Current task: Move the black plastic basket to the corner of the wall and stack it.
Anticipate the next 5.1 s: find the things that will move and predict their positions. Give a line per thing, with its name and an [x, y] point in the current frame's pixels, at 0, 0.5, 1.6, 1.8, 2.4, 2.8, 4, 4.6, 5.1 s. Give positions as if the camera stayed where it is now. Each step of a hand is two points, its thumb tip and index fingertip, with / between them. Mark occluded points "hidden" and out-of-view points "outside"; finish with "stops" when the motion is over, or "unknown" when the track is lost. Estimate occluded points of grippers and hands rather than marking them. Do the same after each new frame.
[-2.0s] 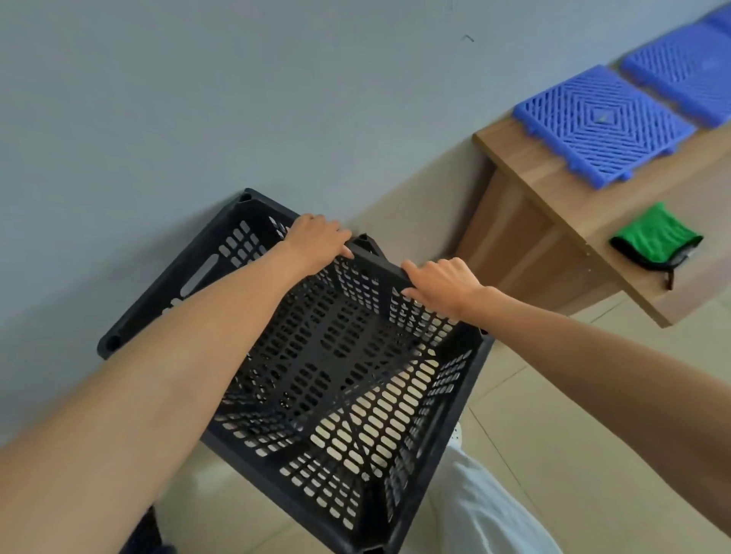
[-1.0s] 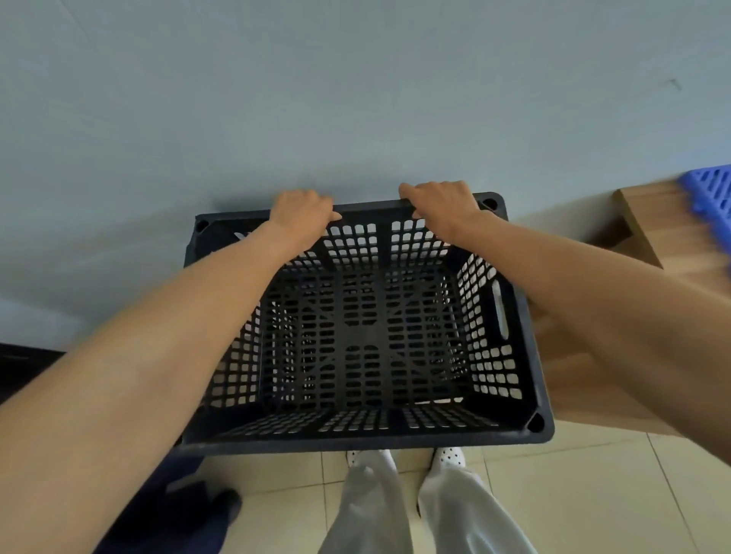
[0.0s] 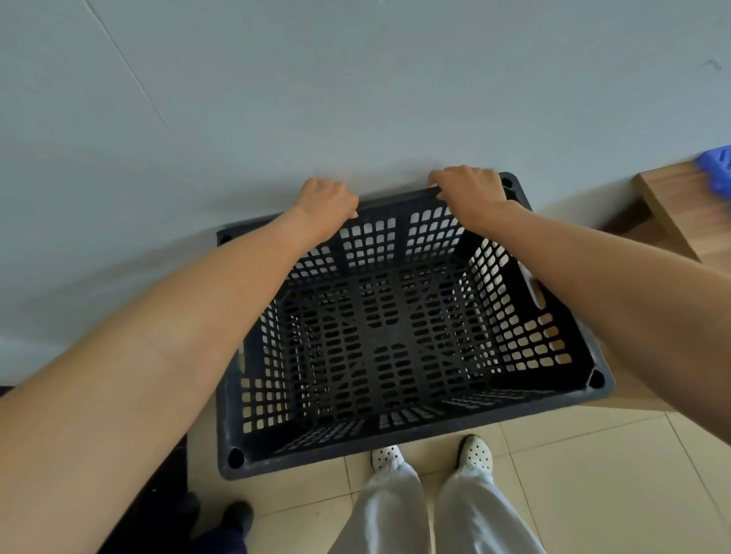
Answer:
black plastic basket: [394, 329] [395, 336] [392, 333] [391, 306] [400, 316] [388, 325] stops
left hand: [353, 211]/[334, 208] [402, 211]/[423, 189] [558, 247]/[564, 226] [577, 271]/[572, 263] [567, 293]/[565, 259] [458, 383]/[447, 368] [259, 383]/[268, 359] [267, 374]/[252, 388] [271, 372]/[272, 376]
right hand: [453, 188]/[439, 180] [488, 222]/[480, 176] [559, 303]/[570, 251] [557, 310]/[570, 290] [556, 324]/[583, 278] [468, 368]/[455, 328] [261, 343]/[246, 318] [206, 314]/[193, 310] [202, 330]/[200, 301]

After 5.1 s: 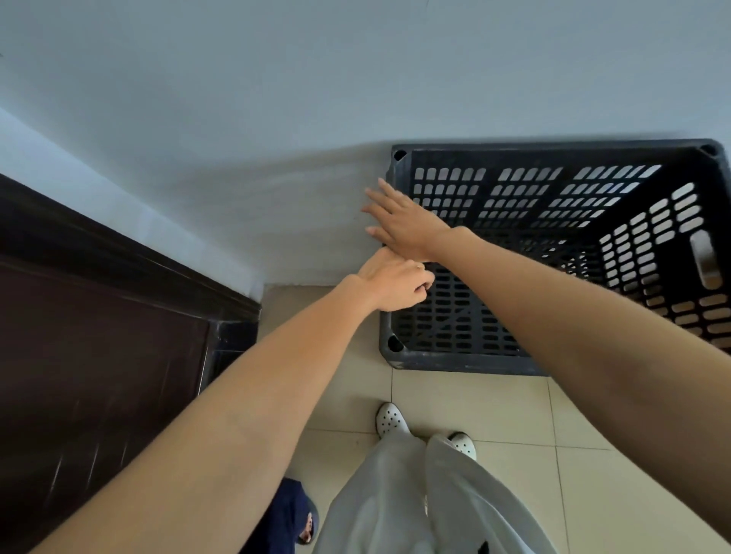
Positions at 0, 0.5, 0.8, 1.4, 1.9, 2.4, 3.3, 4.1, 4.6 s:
left hand: [423, 281]/[417, 288] [495, 268]/[513, 252] [690, 288]/[720, 277] outside unknown
right hand: [369, 229]/[365, 204] [577, 290]/[577, 274] outside outside unknown

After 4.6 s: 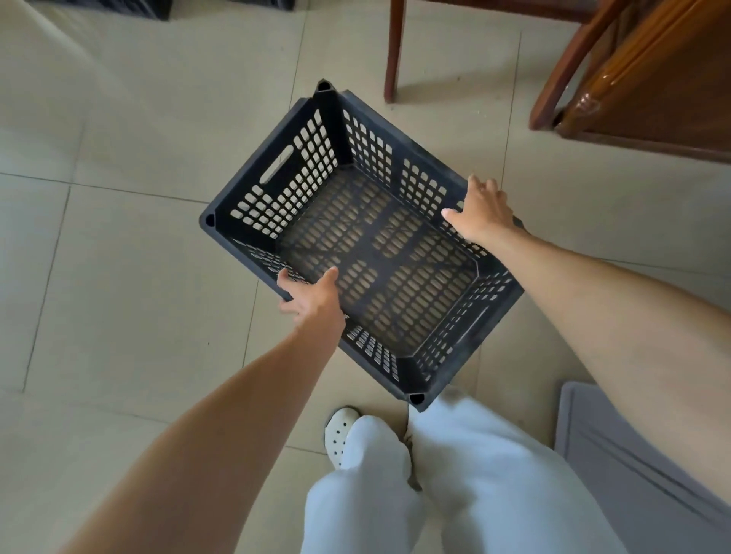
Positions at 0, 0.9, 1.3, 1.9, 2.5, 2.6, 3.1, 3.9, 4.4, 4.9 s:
black plastic basket with chipped corner: [365, 246] [207, 297] outside outside outside hidden hidden hidden hidden hidden
left hand: [336, 266]/[291, 269] outside unknown
right hand: [444, 209]/[473, 179] [55, 131]/outside unknown

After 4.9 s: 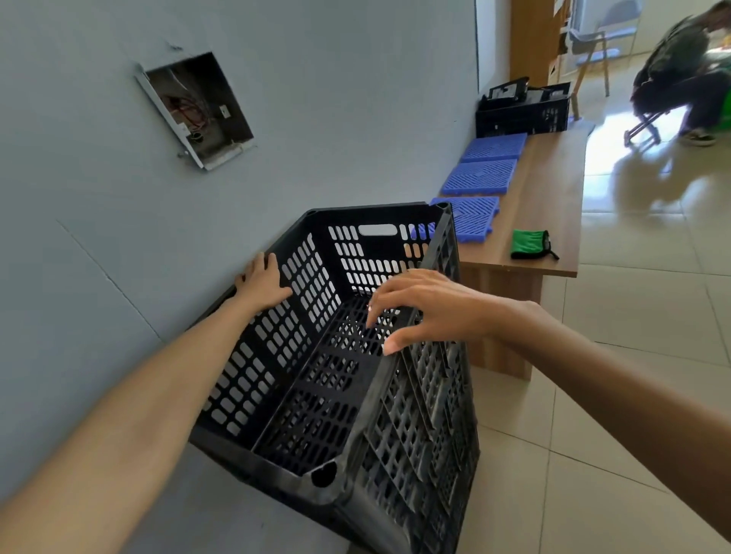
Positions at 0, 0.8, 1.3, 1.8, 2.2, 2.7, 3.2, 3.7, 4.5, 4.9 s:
black plastic basket with chipped corner: [343, 371] [392, 353] [404, 340] [398, 338] [400, 339] [373, 349] [370, 359] [371, 336] [372, 317] [348, 324]
left hand: [290, 291]/[270, 252] [396, 338]/[387, 350] [378, 341]/[355, 340] [371, 339]/[352, 346] [352, 352]/[339, 368] [235, 394]/[258, 395] [253, 373]/[267, 364] [428, 219]/[414, 230] [383, 213]/[359, 196] [342, 232]/[333, 195]
right hand: [380, 347]/[369, 324] [400, 313]/[414, 303] [389, 313]/[411, 302] [385, 311]/[402, 305] [375, 319]/[393, 314] [239, 457]/[298, 437] [245, 434]/[300, 429] [422, 211]/[410, 198] [390, 208]/[375, 200] [357, 214]/[347, 195]

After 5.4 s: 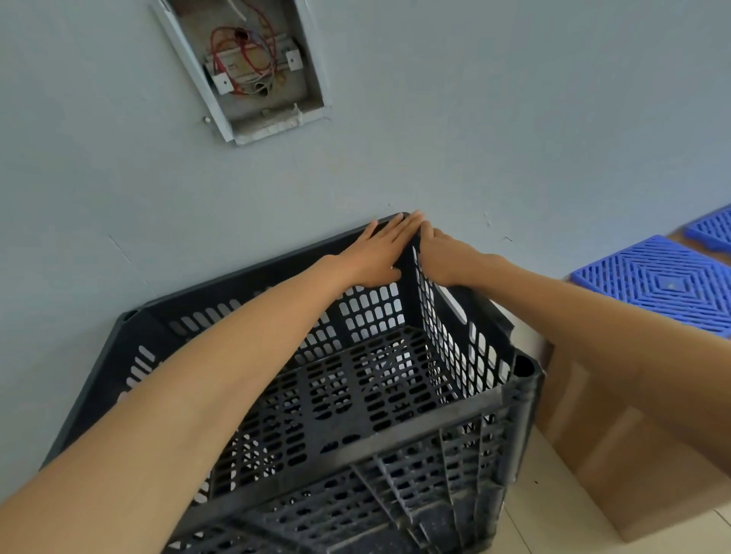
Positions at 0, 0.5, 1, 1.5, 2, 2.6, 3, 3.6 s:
black plastic basket with chipped corner: [326, 400] [326, 397] [331, 402] [338, 398] [320, 414] [306, 466] [313, 448] [314, 469]
left hand: [392, 272]/[418, 215] [263, 285]/[277, 249] [259, 291]/[274, 251] [217, 335]/[229, 296] [230, 392]/[242, 362] [206, 527]/[196, 472] [231, 503]/[216, 462] [231, 539]/[220, 472]
right hand: [423, 257]/[430, 223] [328, 264]/[307, 237] [319, 273]/[303, 244] [323, 273]/[299, 241] [311, 337]/[302, 320] [347, 484]/[319, 431] [371, 446]/[344, 420] [367, 487]/[330, 416]

